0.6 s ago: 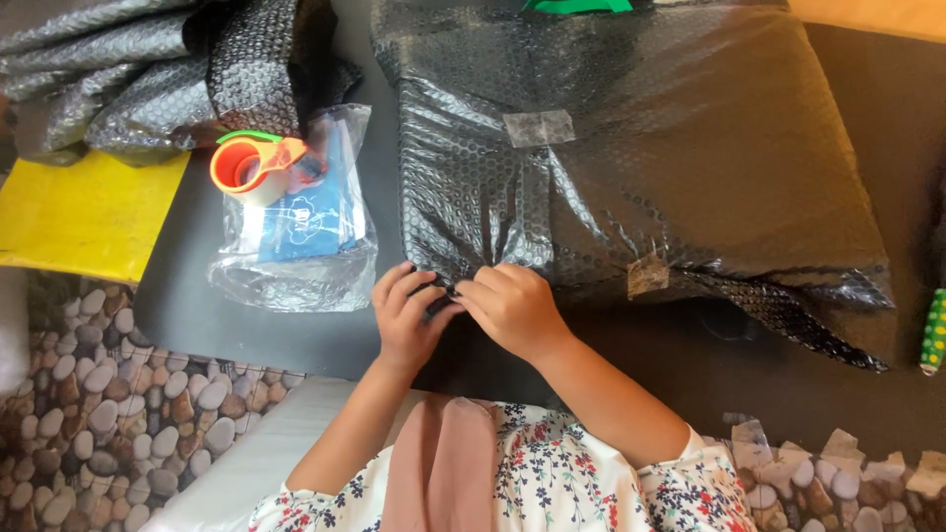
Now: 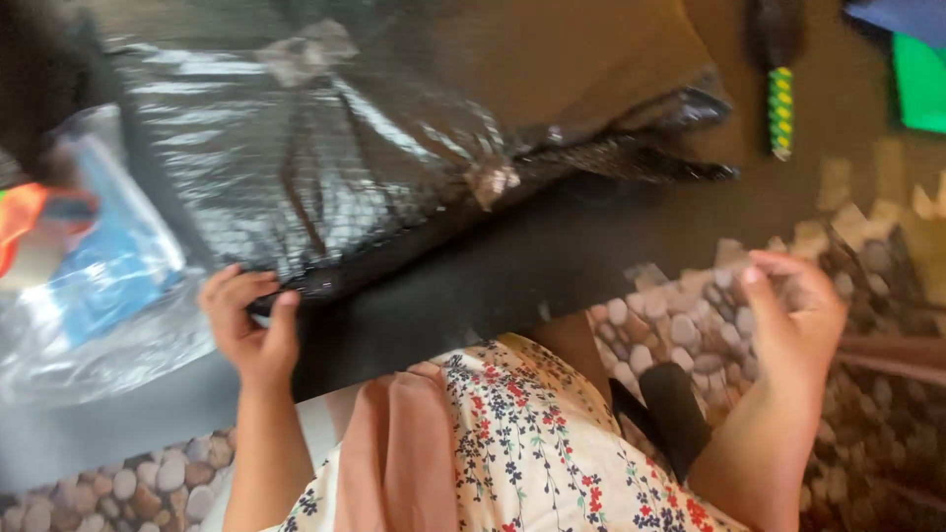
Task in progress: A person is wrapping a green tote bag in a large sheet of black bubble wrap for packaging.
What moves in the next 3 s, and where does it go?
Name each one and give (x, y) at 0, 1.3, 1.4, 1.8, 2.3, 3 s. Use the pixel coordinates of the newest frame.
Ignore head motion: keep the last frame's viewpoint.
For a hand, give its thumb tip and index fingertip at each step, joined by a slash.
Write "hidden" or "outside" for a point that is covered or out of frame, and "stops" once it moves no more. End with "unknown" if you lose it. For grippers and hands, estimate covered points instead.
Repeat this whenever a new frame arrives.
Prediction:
black bubble-wrapped tote bag package: (406, 111) (413, 69) (414, 66) (409, 56) (412, 54) (384, 54)
piece of clear tape: (732, 262) (300, 314) (308, 296) hidden hidden hidden
left hand: (285, 289)/(270, 292) (300, 287)/(286, 289) (300, 288)/(286, 289) (302, 285)/(289, 286) (308, 308)/(266, 282) (227, 241)/(163, 184)
right hand: (750, 269)/(755, 257) (318, 305)/(330, 292) (316, 283)/(324, 269) (304, 301)/(297, 294) (292, 291)/(275, 267) (643, 212)/(661, 181)

